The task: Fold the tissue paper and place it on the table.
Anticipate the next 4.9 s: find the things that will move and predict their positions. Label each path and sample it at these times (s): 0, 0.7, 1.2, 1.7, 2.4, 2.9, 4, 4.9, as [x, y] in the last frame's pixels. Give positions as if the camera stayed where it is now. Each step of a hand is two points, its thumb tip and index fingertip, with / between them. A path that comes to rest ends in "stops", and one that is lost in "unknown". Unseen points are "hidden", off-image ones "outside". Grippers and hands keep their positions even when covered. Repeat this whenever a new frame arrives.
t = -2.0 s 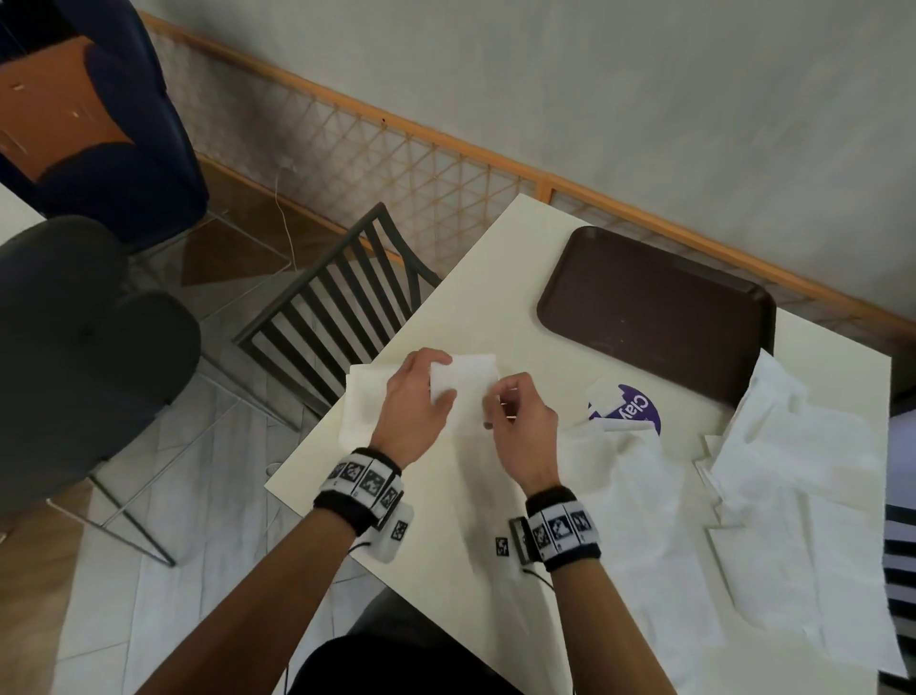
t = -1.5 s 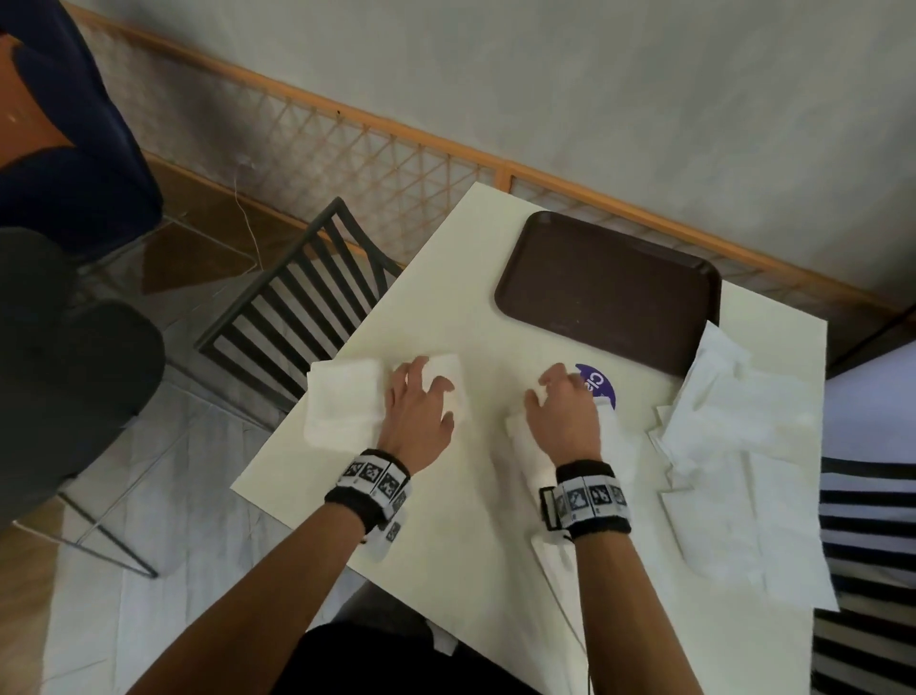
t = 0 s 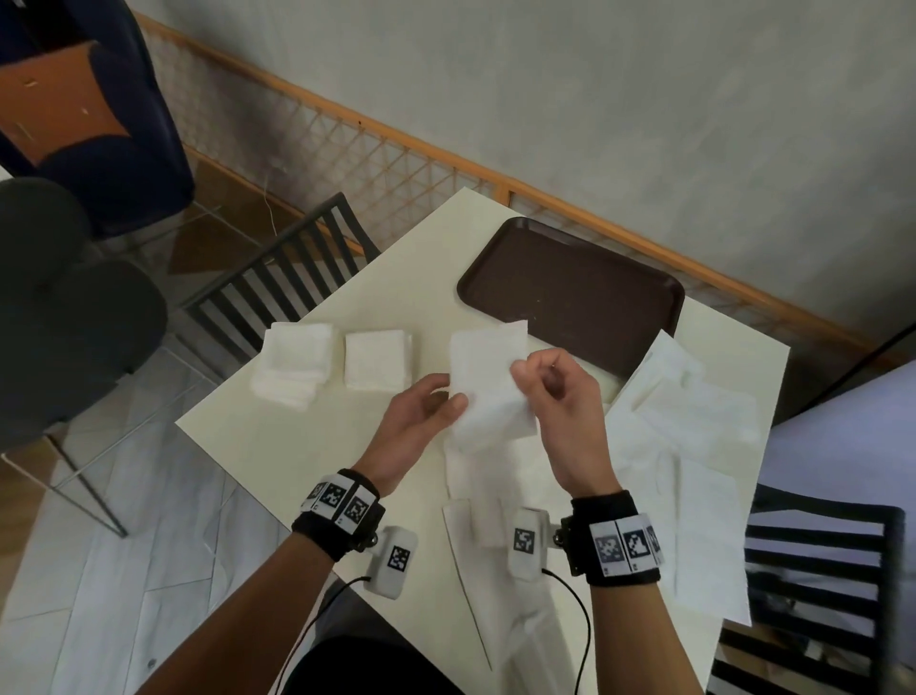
white tissue paper: [490, 384] [456, 400] [414, 414] [360, 349] [369, 353] [369, 353] [369, 353] hidden
white tissue paper: hidden hidden hidden hidden [499, 442] [494, 475] [452, 417] [374, 363]
left hand: [464, 394]/[467, 384] [409, 367]/[429, 369] [376, 381]/[402, 390] [354, 341]/[344, 330] [413, 442]/[416, 439] [498, 460]/[487, 447] [398, 386]/[422, 392] [368, 341]/[346, 350]
right hand: [519, 366]/[526, 382] [488, 380]/[478, 380] [471, 346]/[450, 353] [391, 350]/[407, 345] [479, 396]/[535, 383] [500, 437]/[508, 444] [494, 404]/[473, 394] [417, 336]/[428, 354]

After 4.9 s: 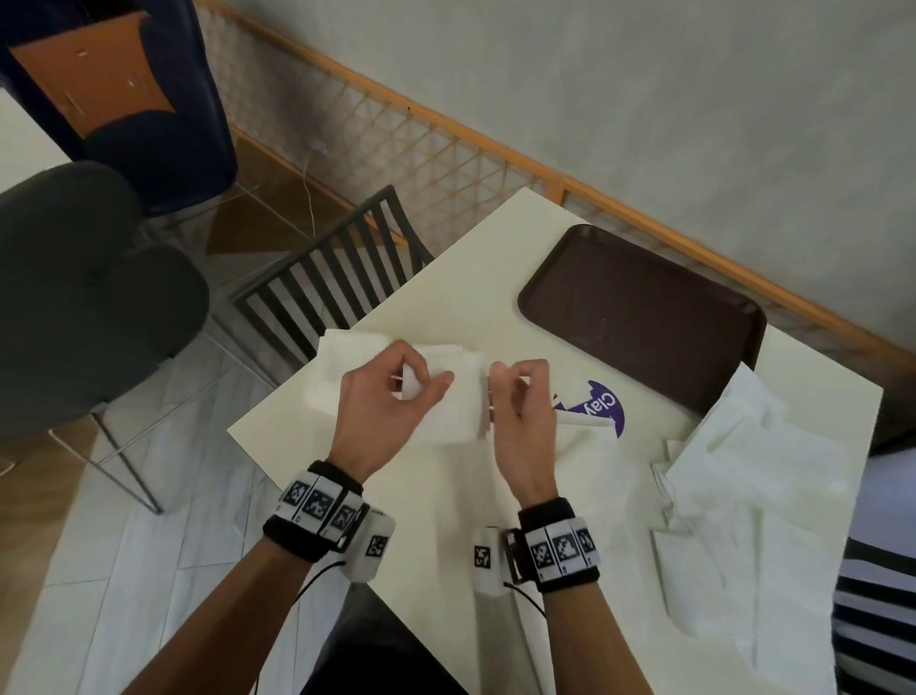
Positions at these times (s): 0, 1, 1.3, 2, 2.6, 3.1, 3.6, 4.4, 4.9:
white tissue paper: [449, 397] [432, 375] [432, 375] [432, 375] [432, 375] [432, 375] [432, 375] [432, 375] hidden
white tissue paper: hidden [586, 476] [590, 504] [551, 474] [496, 476] [482, 475] [467, 473] [461, 433] [431, 367]
left hand: [447, 374]/[424, 384] [544, 472]/[533, 482] [553, 425]/[570, 437] [526, 467]/[527, 430] [481, 490]/[485, 449] [454, 464]/[432, 443] [442, 470]/[439, 480] [465, 458]/[428, 430] [404, 381]/[412, 368]
right hand: [496, 369]/[506, 389] [584, 444]/[602, 459] [595, 477]/[619, 488] [568, 477]/[565, 448] [511, 519]/[499, 501] [489, 469]/[487, 468] [461, 494]/[469, 487] [469, 459]/[493, 471] [463, 378]/[454, 375]

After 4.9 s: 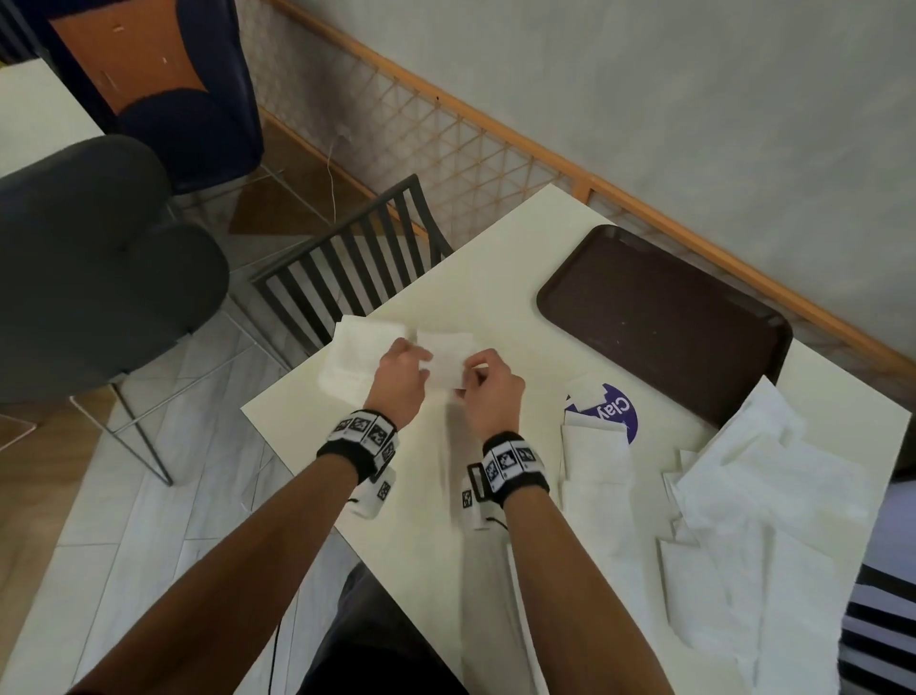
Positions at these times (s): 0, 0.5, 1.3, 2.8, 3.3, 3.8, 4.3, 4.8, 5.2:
white tissue paper: [597, 467] [594, 468] [603, 528] [444, 367] stops
white tissue paper: hidden hidden hidden [601, 465] [603, 487] [589, 427] [572, 475] [539, 487] [477, 437]
left hand: [417, 371]/[426, 359] [473, 456]/[483, 444] [573, 451]/[566, 409] [406, 386]/[408, 378] [504, 492]/[504, 485] [561, 427]/[551, 431] [517, 418]/[555, 418] [509, 437]/[523, 462] [460, 389]/[463, 429]
right hand: [476, 372]/[467, 369] [577, 452]/[582, 429] [607, 477]/[603, 452] [480, 364]/[477, 357] [596, 462]/[609, 441] [590, 437]/[589, 408] [586, 436]/[583, 426] [585, 398]/[563, 410] [524, 382]/[533, 402]

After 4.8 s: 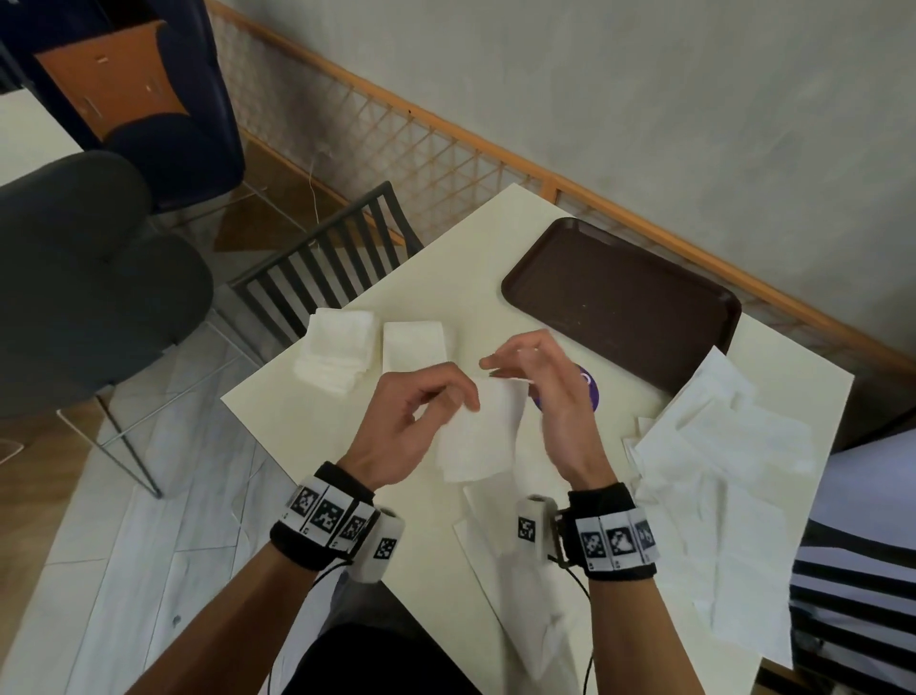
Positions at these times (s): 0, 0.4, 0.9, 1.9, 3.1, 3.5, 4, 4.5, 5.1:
white tissue paper: [481, 428] [430, 394] [410, 355] [411, 348] [411, 348] hidden hidden hidden hidden
white tissue paper: hidden hidden hidden [545, 416] [409, 361] [384, 310] [410, 344] stops
white tissue paper: hidden hidden hidden [505, 513] [505, 513] [505, 513] [505, 513] [515, 494] [510, 437]
left hand: [453, 386]/[469, 411] [409, 348]/[416, 386] [389, 395]/[387, 371] [509, 410]/[506, 398] [406, 333]/[426, 380] [394, 333]/[391, 323] [457, 438]/[450, 421] [496, 489]/[480, 484] [490, 387]/[477, 389]
right hand: [526, 354]/[509, 367] [474, 346]/[484, 365] [450, 365]/[447, 354] [545, 418]/[551, 425] [464, 341]/[479, 374] [433, 344]/[437, 340] [504, 450]/[515, 432] [522, 468]/[537, 471] [578, 367]/[512, 385]

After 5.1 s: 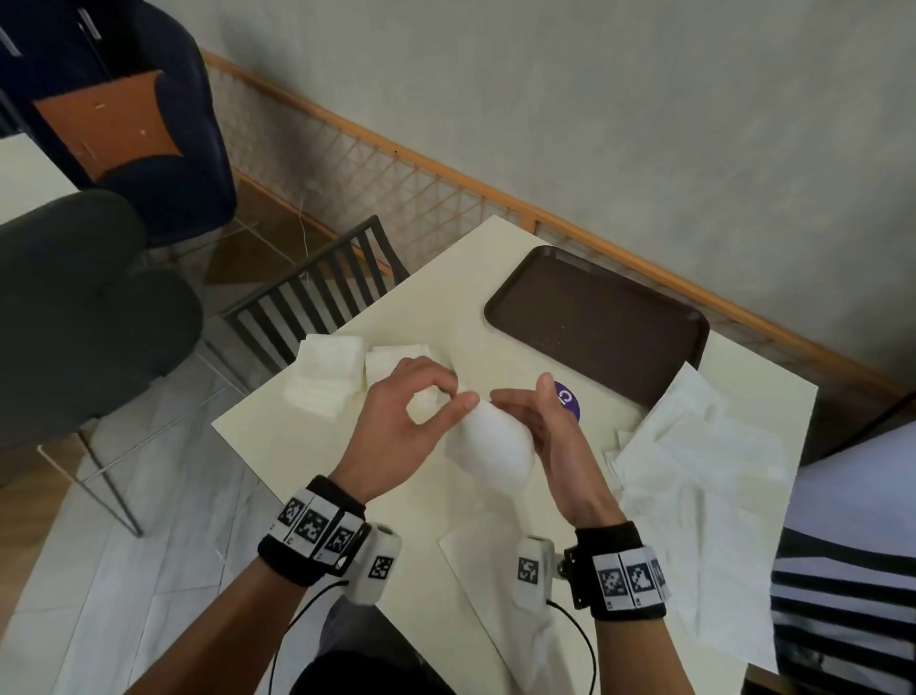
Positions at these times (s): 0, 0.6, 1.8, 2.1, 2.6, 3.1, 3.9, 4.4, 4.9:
white tissue paper: [491, 444] [481, 402] [386, 360] [390, 368] [397, 378] [397, 378] hidden hidden hidden
white tissue paper: [490, 588] [490, 588] [490, 588] [490, 588] [510, 593] [482, 483] [446, 385] [410, 349] [355, 319]
left hand: [470, 397]/[459, 400] [425, 377]/[445, 371] [374, 343]/[363, 346] [362, 378]/[365, 359] [496, 569]/[473, 532] [456, 442]/[448, 428] [372, 345]/[407, 361] [349, 320]/[373, 332] [338, 275]/[349, 275]
right hand: [551, 377]/[493, 398] [491, 388]/[491, 372] [410, 360]/[432, 364] [416, 371]/[421, 367] [496, 492]/[512, 501] [497, 492]/[516, 515] [468, 365]/[466, 354] [430, 335]/[430, 326] [403, 309]/[396, 298]

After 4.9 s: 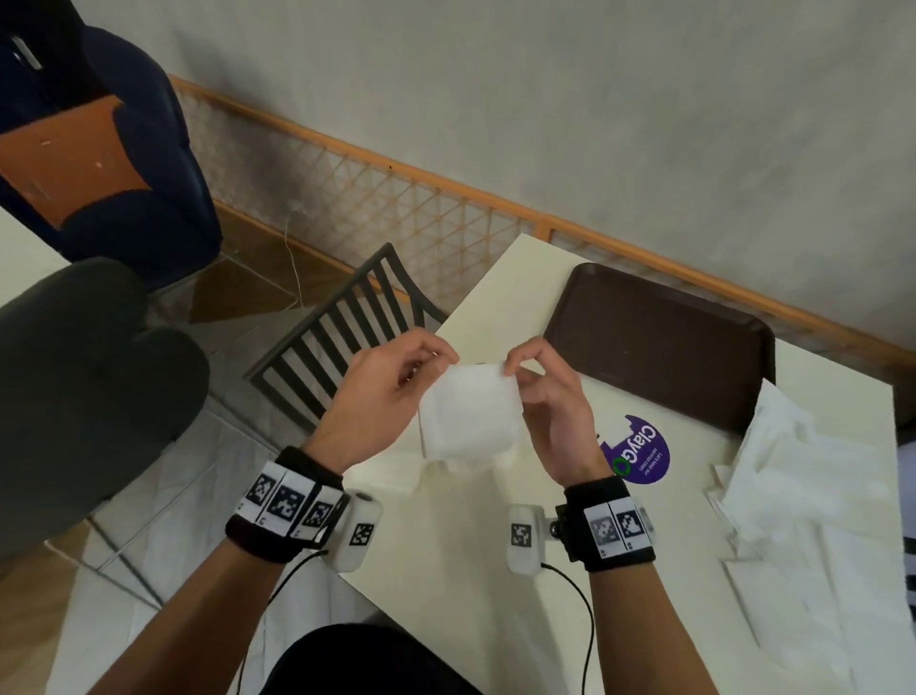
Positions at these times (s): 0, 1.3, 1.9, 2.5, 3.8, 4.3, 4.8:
white tissue paper: [469, 411] [488, 420] [472, 430] stops
white tissue paper: hidden [808, 615] [818, 638] [876, 674] [822, 605] [696, 552] [509, 514]
left hand: [441, 361]/[451, 357] [520, 462]/[514, 428] [745, 626]/[716, 582] [748, 588]/[738, 581] [762, 604]/[753, 545] [708, 568]/[649, 513] [504, 538]/[503, 506]
right hand: [518, 389]/[509, 378] [566, 443]/[568, 430] [756, 599]/[752, 576] [788, 589]/[828, 597] [828, 578]/[824, 610] [709, 534]/[724, 572] [547, 530]/[550, 529]

